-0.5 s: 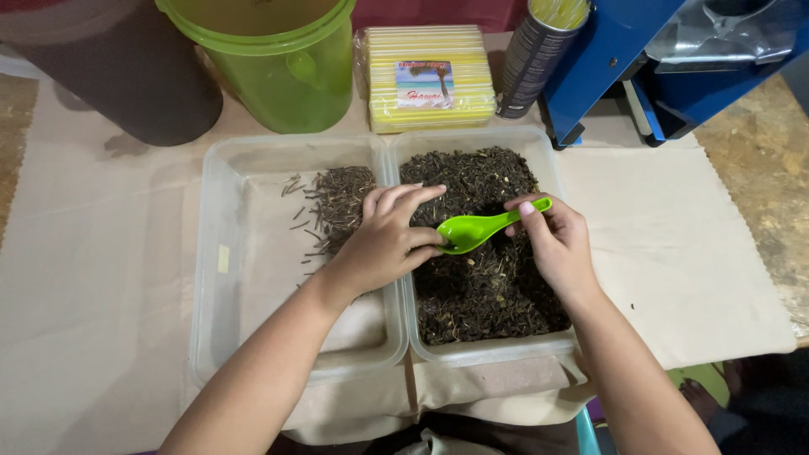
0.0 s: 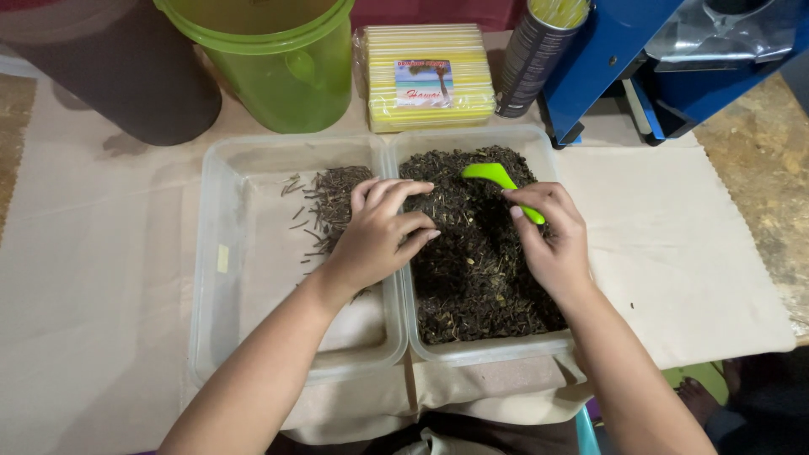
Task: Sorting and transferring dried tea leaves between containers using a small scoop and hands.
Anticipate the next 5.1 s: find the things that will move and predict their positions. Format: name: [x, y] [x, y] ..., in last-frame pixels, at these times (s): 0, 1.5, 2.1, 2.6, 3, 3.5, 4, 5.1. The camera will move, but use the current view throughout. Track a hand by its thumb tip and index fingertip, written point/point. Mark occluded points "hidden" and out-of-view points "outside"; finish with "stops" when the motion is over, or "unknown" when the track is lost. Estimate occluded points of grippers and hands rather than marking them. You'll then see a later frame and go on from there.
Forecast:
small green plastic scoop: [503, 181] [475, 210] [484, 219] [486, 224] [496, 193] [518, 184] [500, 214] [500, 203]
left hand: [432, 235]/[428, 230] [402, 204]/[402, 191] [431, 243]/[440, 225] [435, 242]/[436, 237] [419, 208]/[412, 212] [376, 191]/[376, 184] [383, 196]/[381, 186] [419, 227]/[422, 213]
right hand: [515, 206]/[507, 194] [503, 213]/[491, 204] [527, 201]/[506, 200] [526, 204]/[507, 201] [509, 211]/[502, 194] [524, 198]/[524, 185] [495, 218]/[497, 217] [526, 201]/[521, 196]

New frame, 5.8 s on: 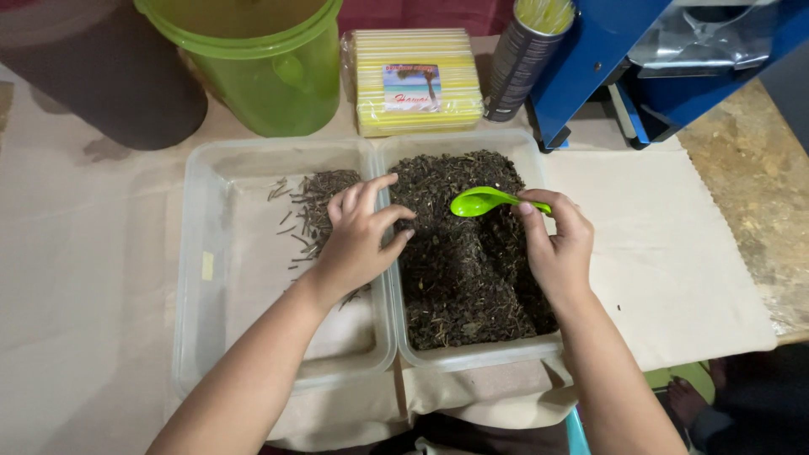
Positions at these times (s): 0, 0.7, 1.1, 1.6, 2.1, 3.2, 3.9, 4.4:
small green plastic scoop: [494, 200] [497, 215] [497, 226] [481, 228] [476, 230] [475, 217] [496, 228] [496, 230]
left hand: [408, 233]/[410, 218] [408, 233]/[411, 219] [410, 236]/[416, 222] [431, 262]/[439, 245] [432, 253]/[436, 248] [400, 220]/[384, 183] [404, 224]/[385, 183] [406, 229]/[395, 193]
right hand: [525, 202]/[519, 197] [525, 200]/[518, 199] [528, 200]/[521, 204] [516, 203]/[509, 207] [511, 205]/[505, 209] [476, 231]/[472, 222] [500, 210]/[503, 215] [521, 201]/[513, 210]

